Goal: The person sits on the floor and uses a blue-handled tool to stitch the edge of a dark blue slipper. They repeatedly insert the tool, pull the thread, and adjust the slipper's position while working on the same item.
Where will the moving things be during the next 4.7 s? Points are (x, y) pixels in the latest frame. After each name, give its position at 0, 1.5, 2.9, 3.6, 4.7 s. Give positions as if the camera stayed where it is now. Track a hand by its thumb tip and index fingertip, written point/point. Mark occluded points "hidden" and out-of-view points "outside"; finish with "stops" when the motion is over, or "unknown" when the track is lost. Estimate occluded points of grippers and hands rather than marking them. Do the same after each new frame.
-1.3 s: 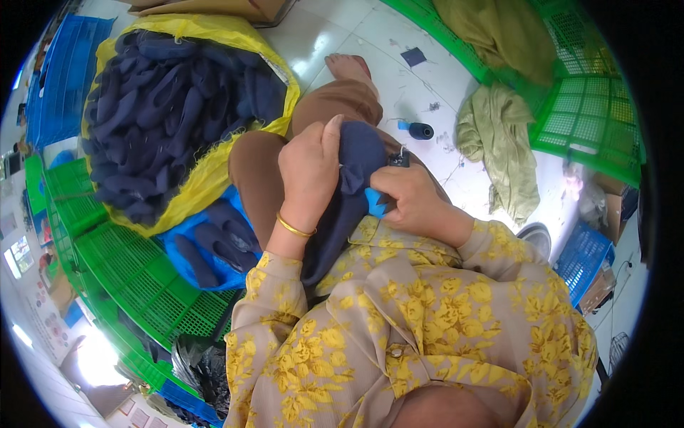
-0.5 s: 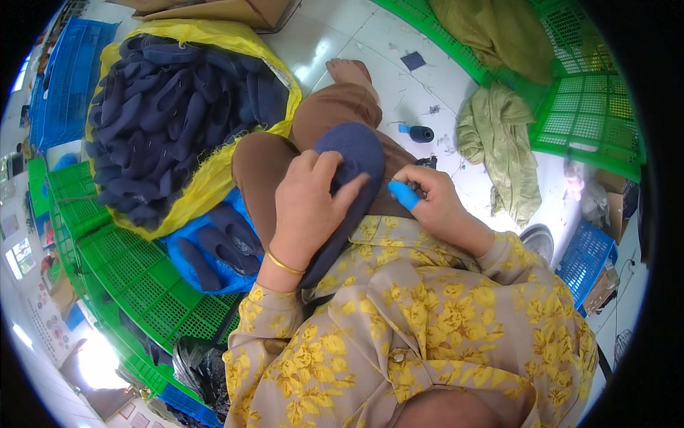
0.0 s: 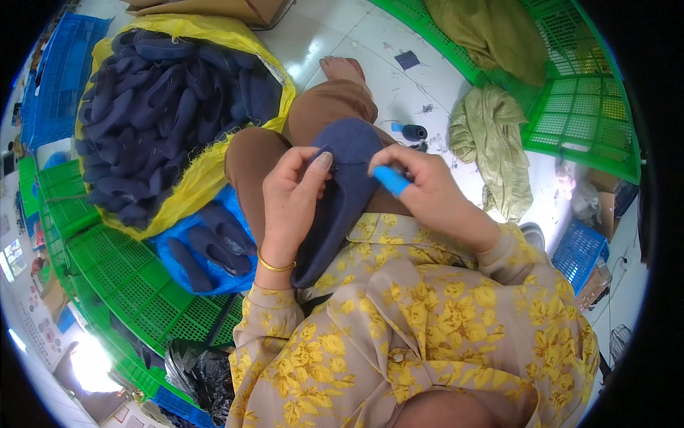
dark blue slipper: (340, 198) (336, 208) (333, 216) (342, 196) (339, 204)
black thread snips: (413, 155) (395, 161) (380, 149) (493, 82) (413, 161)
left hand: (326, 157)/(328, 159) (331, 163)/(337, 167) (334, 166)/(343, 168) (330, 158)/(332, 165) (338, 191)/(336, 189)
right hand: (384, 174)/(379, 171) (366, 182)/(357, 174) (345, 176)/(344, 156) (452, 85)/(435, 55) (400, 213)/(362, 209)

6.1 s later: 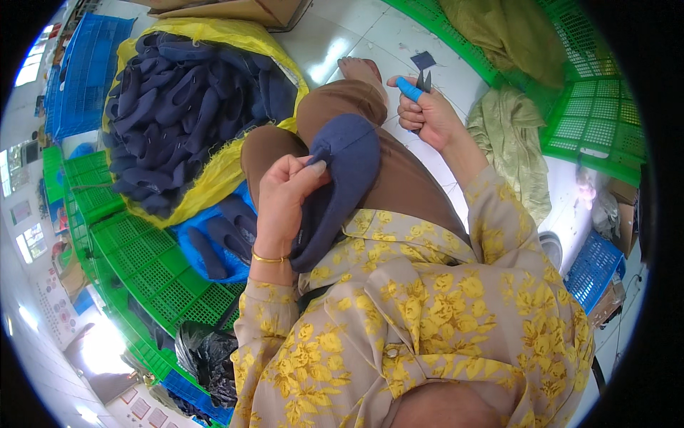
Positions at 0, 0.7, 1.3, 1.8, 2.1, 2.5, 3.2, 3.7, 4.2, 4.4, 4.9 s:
dark blue slipper: (338, 187) (341, 185) (344, 187) (331, 200) (337, 200) (342, 197) (346, 182) (347, 184) (349, 183) (345, 184) (339, 191)
black thread snips: (422, 86) (527, 101) (398, 367) (375, 139) (382, 131) (385, 124) (435, 98) (460, 100) (472, 85) (430, 112) (365, 156)
needle with dark thread: (376, 96) hidden hidden hidden hidden hidden (395, 103) (414, 101) (411, 94) (465, 101) hidden
left hand: (317, 166)/(298, 181) (323, 159)/(315, 159) (339, 163)/(334, 168) (328, 177)/(331, 174) (331, 172)/(333, 170) (326, 168)/(323, 167) (335, 176)/(331, 172) (330, 168)/(332, 163) (338, 155)/(338, 153) (336, 156)/(335, 153) (329, 155)/(326, 155)
right hand: (402, 83)/(389, 83) (585, 130)/(560, 109) (424, 381)/(380, 401) (371, 172)/(343, 167) (362, 169)/(348, 162) (347, 159)/(341, 149) (415, 91)/(411, 90) (436, 94)/(431, 92) (440, 80)/(427, 67) (561, 32)/(538, 21) (374, 176)/(370, 161)

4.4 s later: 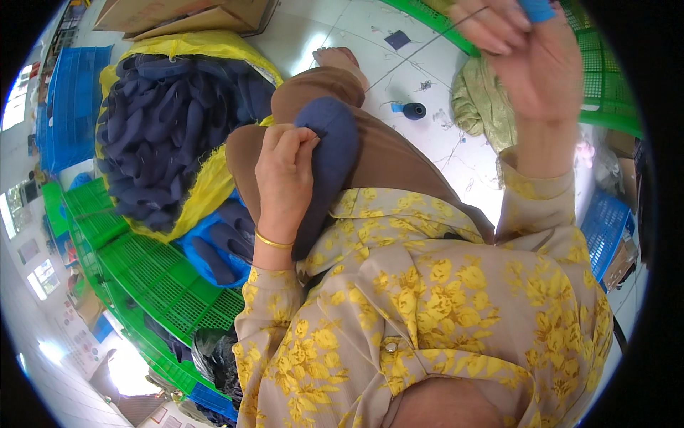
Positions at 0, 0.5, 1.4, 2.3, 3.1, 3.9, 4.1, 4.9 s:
dark blue slipper: (325, 167) (321, 176) (315, 181) (253, 206) (243, 205) (119, 364) hidden hidden
dark blue slipper: (238, 219) (238, 219) (238, 219) (238, 219) (238, 219) (238, 219) (238, 219) (202, 177)
black thread snips: (390, 78) (342, 137) (348, 118) (270, 177) (240, 147) (315, 44) (335, 60) (393, 55)
left hand: (312, 141)/(310, 138) (306, 142)/(304, 142) (297, 174)/(279, 155) (229, 208)/(233, 210) (317, 244)/(299, 240) (114, 330)/(117, 331) (203, 233)/(202, 232) (238, 230)/(230, 219)
right hand: outside (353, 156)/(347, 142) (336, 153)/(322, 133) (272, 190)/(258, 172) (224, 168)/(236, 156) (301, 57)/(299, 52) (319, 68)/(320, 63) (366, 61)/(369, 56)

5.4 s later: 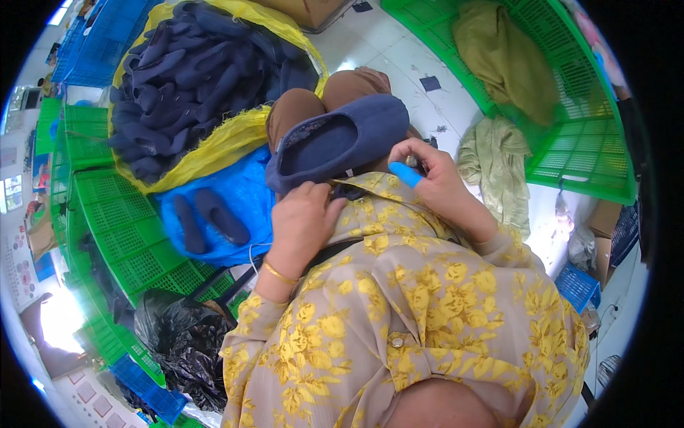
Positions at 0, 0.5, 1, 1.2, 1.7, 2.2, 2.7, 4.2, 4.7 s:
black thread snips: (419, 160) (400, 177) (394, 176) (419, 159) (416, 165) (421, 176) (431, 186) (421, 204) (416, 204)
dark blue fabric bow: (344, 193) (332, 200) (331, 178) (359, 163) (339, 182) (343, 212) (344, 233) (356, 245) (361, 244)
left hand: (334, 200)/(329, 195) (309, 195)/(313, 191) (329, 192)/(333, 181) (284, 178)/(292, 177) (338, 200)/(329, 187) (338, 223)/(333, 199) (339, 238)/(332, 217) (355, 249)/(355, 229) (359, 248)/(357, 230)
right hand: (396, 168)/(397, 162) (367, 196)/(362, 183) (359, 192)/(355, 184) (380, 179)/(379, 169) (370, 188)/(365, 167) (381, 218)/(370, 213) (407, 234)/(385, 227) (416, 248)/(375, 240) (409, 246)/(379, 239)

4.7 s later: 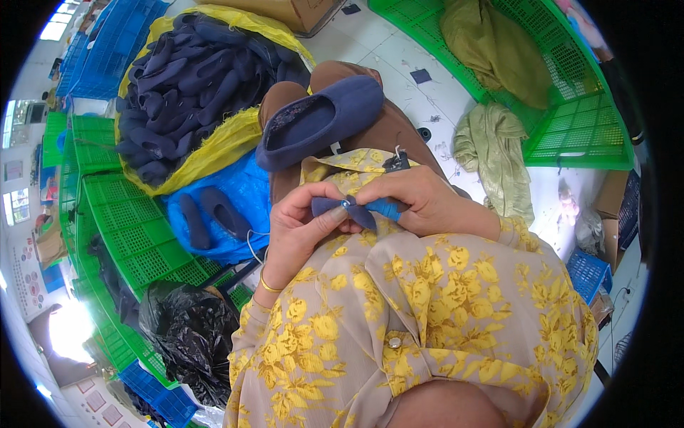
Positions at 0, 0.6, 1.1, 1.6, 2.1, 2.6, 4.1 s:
dark blue slipper: (320, 121) (320, 121) (320, 121) (320, 121) (320, 121) (320, 121) (333, 104)
black thread snips: (395, 166) (393, 167) (383, 168) (405, 149) (398, 151) (391, 150) (420, 115)
dark blue fabric bow: (344, 208) (350, 207) (347, 207) (353, 201) (350, 190) (346, 193) (373, 115)
left hand: (342, 210)/(340, 194) (345, 212)/(345, 195) (351, 210)/(351, 193) (350, 202)/(351, 193) (336, 190)/(342, 189) (344, 196)/(347, 187) (327, 123)/(328, 120)
right hand: (395, 211)/(361, 200) (377, 208)/(368, 200) (366, 212)/(353, 201) (377, 199)/(371, 190) (364, 198)/(362, 183) (365, 199)/(361, 187) (394, 127)/(387, 121)

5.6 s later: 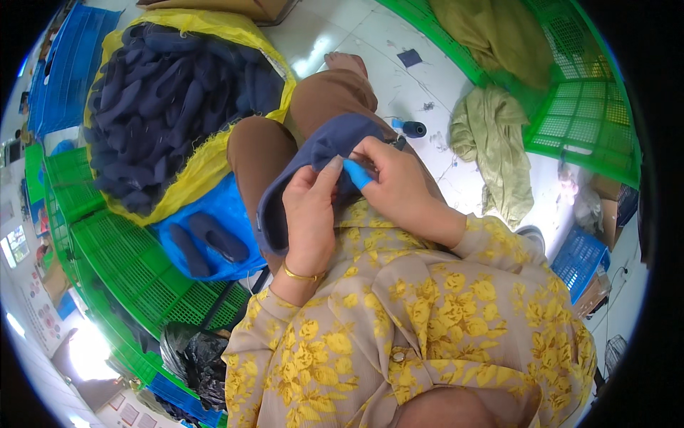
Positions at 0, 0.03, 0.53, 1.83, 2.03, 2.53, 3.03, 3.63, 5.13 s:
dark blue slipper: (312, 171) (314, 170) (321, 166) (326, 170) (326, 171) (325, 170) (324, 171) (323, 174) (332, 174)
black thread snips: (385, 152) (386, 152) (394, 153) (395, 164) (395, 165) (391, 166) (391, 168) (390, 155) (450, 116)
dark blue fabric bow: (340, 163) (341, 162) (335, 172) (335, 180) (335, 181) (335, 181) (336, 183) (342, 187) (349, 187)
needle with dark thread: hidden hidden (350, 165) (346, 180) (346, 181) (345, 180) hidden hidden (391, 152)
left hand: (337, 162)/(337, 168) (337, 162)/(337, 168) (331, 171)/(334, 166) (331, 184)/(333, 169) (327, 185)/(332, 168) (332, 185)/(336, 166) (331, 187)/(336, 167) (340, 190)/(347, 174) (348, 190)/(356, 180)
right hand: (357, 170)/(360, 161) (358, 171)/(361, 161) (364, 177)/(364, 158) (370, 199)/(357, 187) (369, 199)/(356, 184) (365, 194)/(354, 177) (363, 194)/(360, 171) (357, 180)/(352, 159) (414, 146)/(409, 136)

